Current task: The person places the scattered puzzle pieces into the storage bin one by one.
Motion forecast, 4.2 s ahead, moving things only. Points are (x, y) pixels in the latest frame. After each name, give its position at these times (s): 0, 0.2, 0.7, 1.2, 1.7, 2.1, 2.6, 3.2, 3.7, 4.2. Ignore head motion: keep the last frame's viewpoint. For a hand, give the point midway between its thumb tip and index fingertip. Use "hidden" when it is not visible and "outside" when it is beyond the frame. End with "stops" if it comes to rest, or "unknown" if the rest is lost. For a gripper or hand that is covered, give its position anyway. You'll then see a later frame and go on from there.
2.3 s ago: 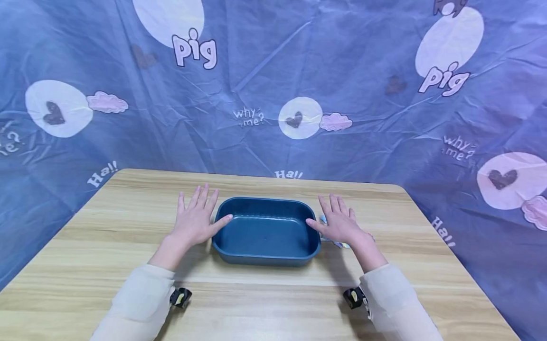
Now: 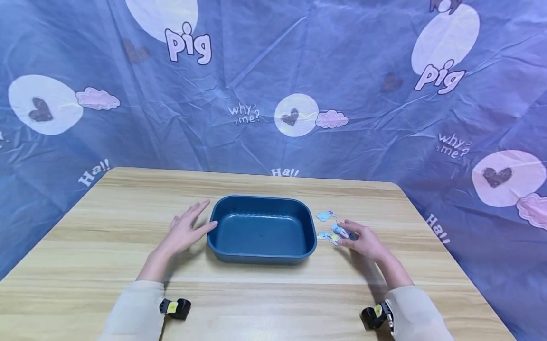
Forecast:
blue and yellow puzzle piece: (332, 238) (332, 238) (332, 238) (332, 236) (333, 237) (333, 236) (332, 237) (336, 230) (337, 227) (333, 220)
right hand: (345, 235) (344, 236) (343, 238) (341, 240) (341, 240) (341, 240) (342, 240) (346, 232) (345, 229) (340, 222)

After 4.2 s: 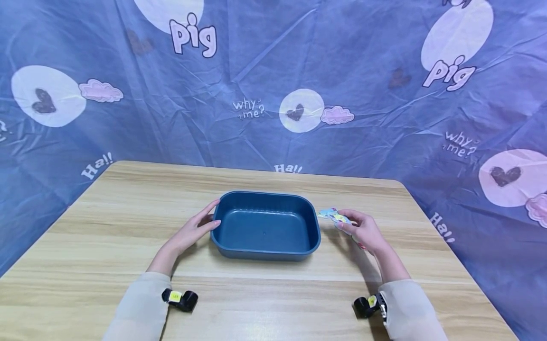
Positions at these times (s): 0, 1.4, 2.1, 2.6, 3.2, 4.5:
blue and yellow puzzle piece: (338, 218) (333, 206) (307, 201) (293, 199) (275, 197) (247, 202)
right hand: (344, 219) (341, 206) (317, 202) (302, 200) (284, 198) (255, 203)

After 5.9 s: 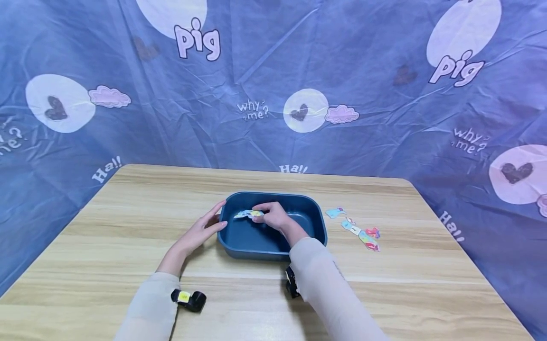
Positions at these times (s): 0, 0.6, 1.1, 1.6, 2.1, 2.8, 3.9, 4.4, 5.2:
right hand: (256, 215) (255, 216) (254, 217) (254, 218) (254, 217) (256, 217) (256, 217) (260, 213) (283, 197)

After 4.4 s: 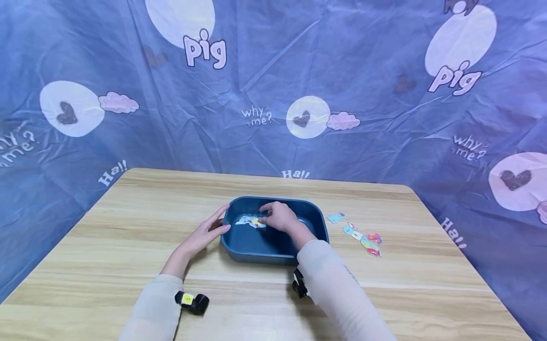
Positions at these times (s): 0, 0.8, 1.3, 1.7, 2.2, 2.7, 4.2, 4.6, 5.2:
right hand: (263, 216) (286, 201) (308, 196) (327, 200) (346, 202) (353, 209) (350, 214) stops

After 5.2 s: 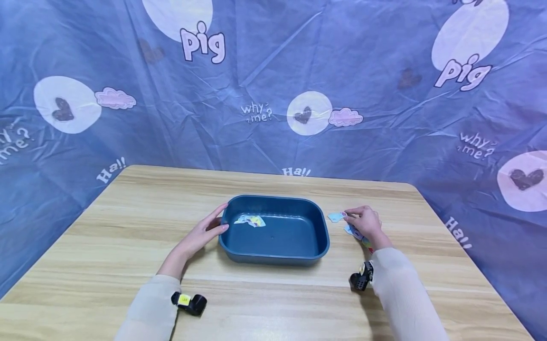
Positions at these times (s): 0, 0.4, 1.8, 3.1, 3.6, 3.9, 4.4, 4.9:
light blue puzzle piece with pink tip: (338, 217) (337, 216) (335, 197) (304, 189) (292, 191) (285, 195) (277, 200) (274, 202)
right hand: (352, 215) (353, 215) (349, 198) (320, 192) (307, 195) (300, 198) (292, 202) (290, 204)

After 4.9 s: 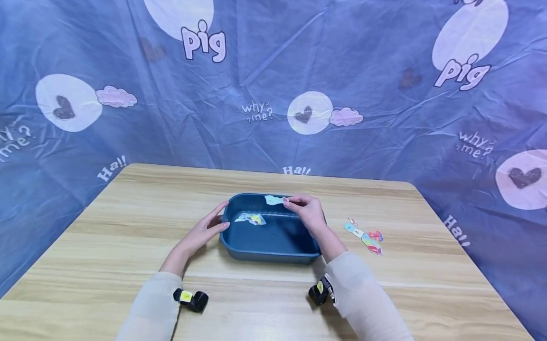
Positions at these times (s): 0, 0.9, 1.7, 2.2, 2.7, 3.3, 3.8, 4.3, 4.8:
light blue puzzle piece with pink tip: (275, 200) (276, 205) (277, 209) (277, 213) (277, 216) stops
right hand: (291, 203) (290, 207) (291, 212) (290, 214) stops

